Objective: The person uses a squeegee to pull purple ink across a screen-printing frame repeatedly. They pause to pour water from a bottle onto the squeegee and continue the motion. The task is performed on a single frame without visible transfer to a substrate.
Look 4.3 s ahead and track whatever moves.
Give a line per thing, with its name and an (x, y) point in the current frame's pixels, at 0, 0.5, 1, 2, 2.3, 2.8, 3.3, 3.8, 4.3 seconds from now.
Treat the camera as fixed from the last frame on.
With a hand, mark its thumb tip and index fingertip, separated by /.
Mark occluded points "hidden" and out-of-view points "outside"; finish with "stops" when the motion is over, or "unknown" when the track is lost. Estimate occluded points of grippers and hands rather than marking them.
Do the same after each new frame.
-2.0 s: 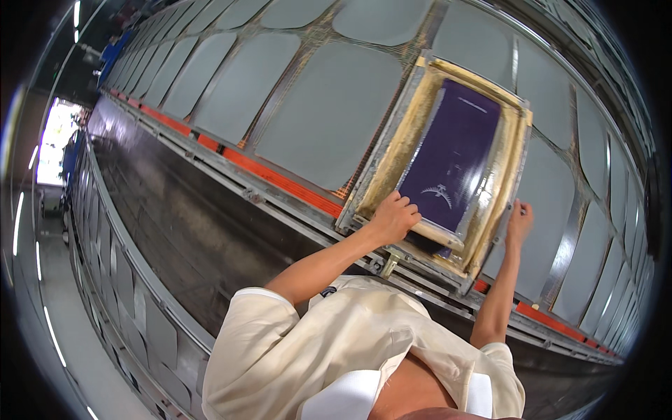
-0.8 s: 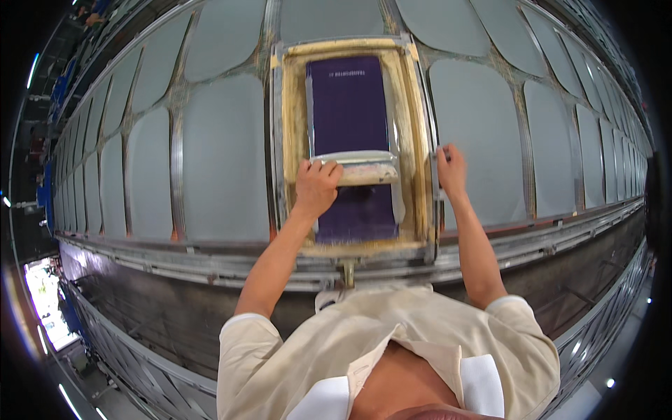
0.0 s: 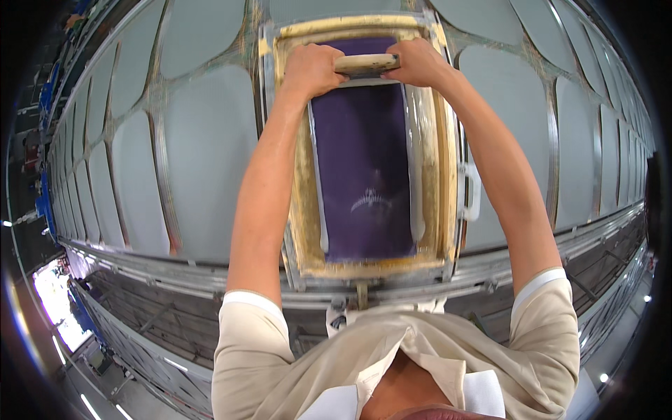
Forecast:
screen-printing frame with purple mesh: (363, 147) (363, 147) (363, 147) (361, 152) (368, 142) (249, 147) (243, 153) (235, 163) (235, 163)
wooden-handled squeegee: (364, 65) (380, 235) (353, 28) (382, 236) (385, 240) (256, 259) (240, 252) (214, 80) (216, 126)
left hand: (344, 82)/(338, 67) (355, 237)/(358, 225) (338, 44)/(332, 25) (360, 244)/(359, 235) (356, 246)/(359, 238) (240, 269)/(238, 263) (223, 253)/(225, 247) (198, 93)/(195, 82) (204, 139)/(201, 130)
right hand: (384, 78)/(393, 66) (405, 232)/(405, 219) (379, 41)/(384, 28) (451, 163)/(463, 145) (474, 134)/(476, 139) (343, 141)/(352, 144) (317, 147)/(329, 148) (223, 87)/(234, 56) (234, 132)/(241, 117)

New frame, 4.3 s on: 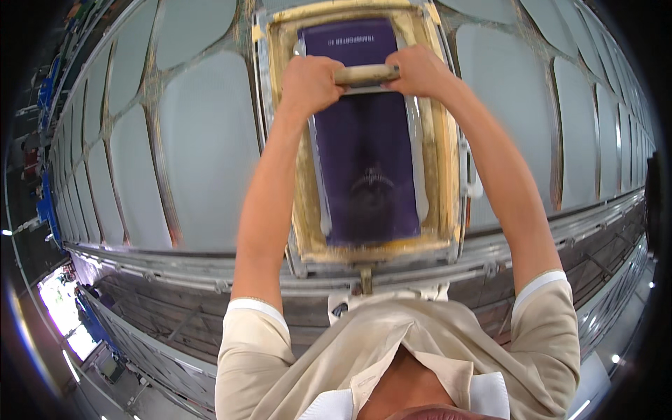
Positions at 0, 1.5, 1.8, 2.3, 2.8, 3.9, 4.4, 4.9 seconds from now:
screen-printing frame with purple mesh: (360, 131) (360, 131) (360, 131) (367, 119) (233, 135) (222, 151) stops
wooden-handled squeegee: (363, 77) (385, 170) (382, 219) (376, 233) (234, 255) (206, 53) (231, 227) (205, 77)
left hand: (346, 90)/(339, 78) (358, 178)/(357, 171) (354, 225)/(360, 216) (340, 237)/(347, 230) (219, 259)/(218, 254) (195, 73)/(192, 62) (218, 227)/(213, 222) (191, 96)/(186, 85)
right hand: (386, 88)/(395, 74) (405, 176)/(410, 161) (437, 161)/(450, 139) (475, 118)/(476, 127) (309, 127)/(317, 134) (223, 60)/(231, 44) (247, 226)/(248, 217) (223, 83)/(229, 65)

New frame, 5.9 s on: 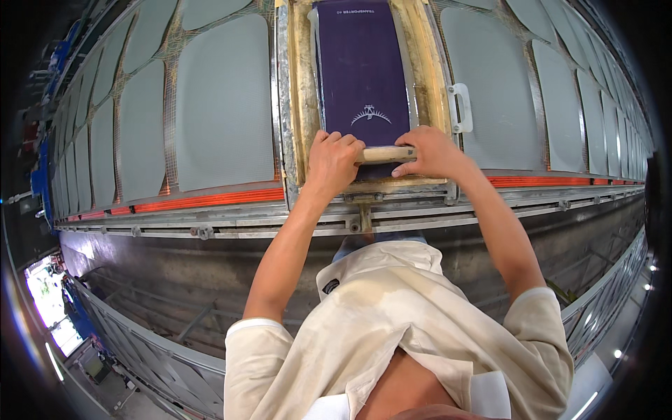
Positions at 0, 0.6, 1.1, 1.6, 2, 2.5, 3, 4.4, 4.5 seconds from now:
screen-printing frame with purple mesh: (362, 84) (362, 85) (239, 102) stops
wooden-handled squeegee: (382, 155) (374, 165) (233, 187) (229, 161) (226, 29) (225, 118) (231, 160) (218, 130) (209, 116)
left hand: (356, 160)/(358, 152) (345, 174)/(348, 165) (214, 197)/(216, 185) (210, 167)/(215, 155) (218, 40)/(210, 36) (218, 127)/(211, 117) (213, 150)/(228, 144) (214, 153)/(209, 149) (207, 140)/(201, 137)
right hand: (398, 154)/(404, 140) (461, 76)/(461, 85) (315, 79)/(324, 87) (325, 105)/(338, 100) (333, 206)/(341, 194) (331, 200)/(339, 190) (324, 196)/(330, 186) (341, 196)/(344, 187) (341, 196)/(344, 187)

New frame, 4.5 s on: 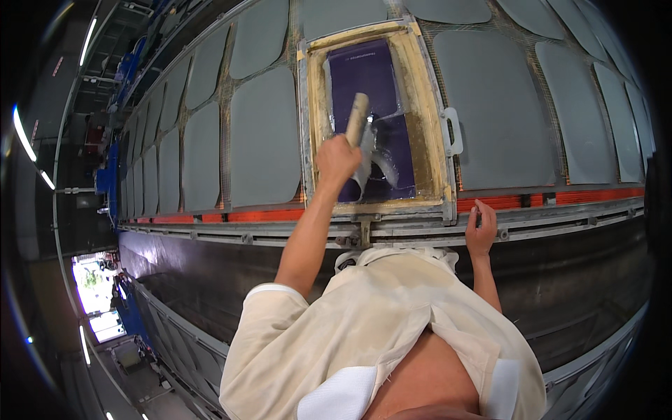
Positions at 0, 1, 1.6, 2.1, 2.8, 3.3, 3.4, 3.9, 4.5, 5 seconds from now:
screen-printing frame with purple mesh: (371, 120) (371, 120) (371, 120) (371, 120) (371, 120) (371, 120) (371, 120) (371, 120) (385, 116) (321, 117)
wooden-handled squeegee: (355, 126) (346, 74) (355, 34) (369, 102) (377, 147) (357, 34) (359, 35) (380, 158) (384, 178) (318, 180)
left hand: (353, 148)/(343, 146) (341, 91)/(335, 91) (342, 41)/(340, 35) (351, 108)/(349, 103) (356, 154)/(349, 148) (345, 43)/(340, 38) (346, 45)/(341, 39) (361, 164)/(359, 157) (360, 187)/(365, 178) (300, 191)/(299, 181)
right hand: (474, 209)/(477, 201) (489, 210)/(492, 202) (372, 40)/(375, 30) (390, 105)/(391, 95) (401, 153)/(403, 141) (378, 39)/(379, 31) (379, 41)/(382, 33) (404, 162)/(405, 151) (457, 102)/(465, 102) (388, 91)/(393, 95)

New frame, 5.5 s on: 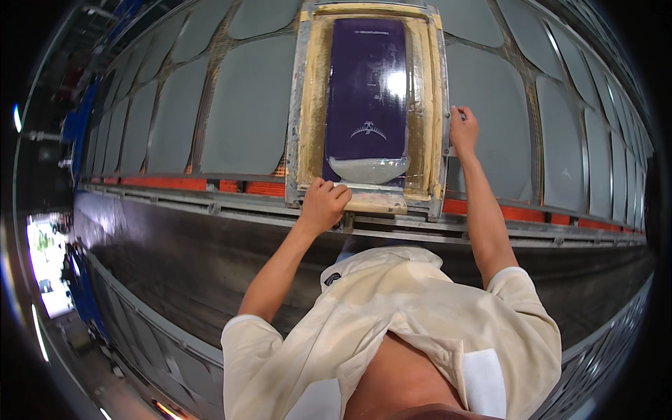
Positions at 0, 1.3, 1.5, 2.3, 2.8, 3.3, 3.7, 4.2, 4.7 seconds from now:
screen-printing frame with purple mesh: (368, 103) (370, 108) (370, 108) (370, 108) (370, 108) (370, 108) (381, 113) (290, 97) (272, 107)
wooden-handled squeegee: (366, 202) (378, 39) (379, 79) (377, 30) (379, 58) (380, 166) (377, 175) (266, 165) (245, 179)
left hand: (337, 205)/(347, 193) (364, 47)/(360, 37) (361, 85)/(360, 75) (362, 36)/(361, 24) (364, 65)/(362, 56) (360, 173)/(356, 159) (349, 176)/(354, 171) (242, 172)/(245, 161) (227, 186)/(232, 172)
right hand: (452, 108)/(453, 111) (394, 49)/(399, 41) (398, 89)/(400, 78) (394, 39)/(398, 30) (396, 68)/(399, 58) (404, 141)/(414, 124) (462, 111)/(463, 120) (357, 93)/(359, 99) (331, 97)/(338, 103)

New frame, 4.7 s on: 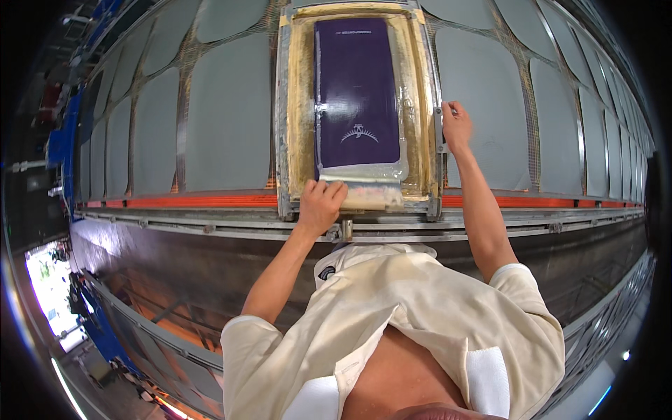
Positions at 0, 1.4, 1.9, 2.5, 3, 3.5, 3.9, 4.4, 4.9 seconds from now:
screen-printing frame with purple mesh: (357, 105) (357, 106) (357, 106) (357, 106) (357, 106) (368, 102) (259, 109) (252, 115) (226, 101)
wooden-handled squeegee: (361, 195) (367, 173) (356, 42) (360, 54) (371, 172) (371, 179) (247, 187) (240, 184) (243, 52)
left hand: (332, 205)/(344, 188) (347, 177)/(348, 168) (339, 51)/(337, 38) (345, 62)/(341, 54) (344, 178)/(346, 167) (338, 184)/(343, 181) (227, 198)/(229, 187) (221, 190)/(226, 178) (227, 60)/(227, 51)
right hand: (445, 105)/(446, 110) (388, 176)/(391, 165) (375, 51)/(380, 41) (377, 62)/(381, 51) (398, 140)/(407, 127) (460, 95)/(461, 106) (335, 95)/(341, 98) (322, 101)/(331, 103) (247, 48)/(255, 33)

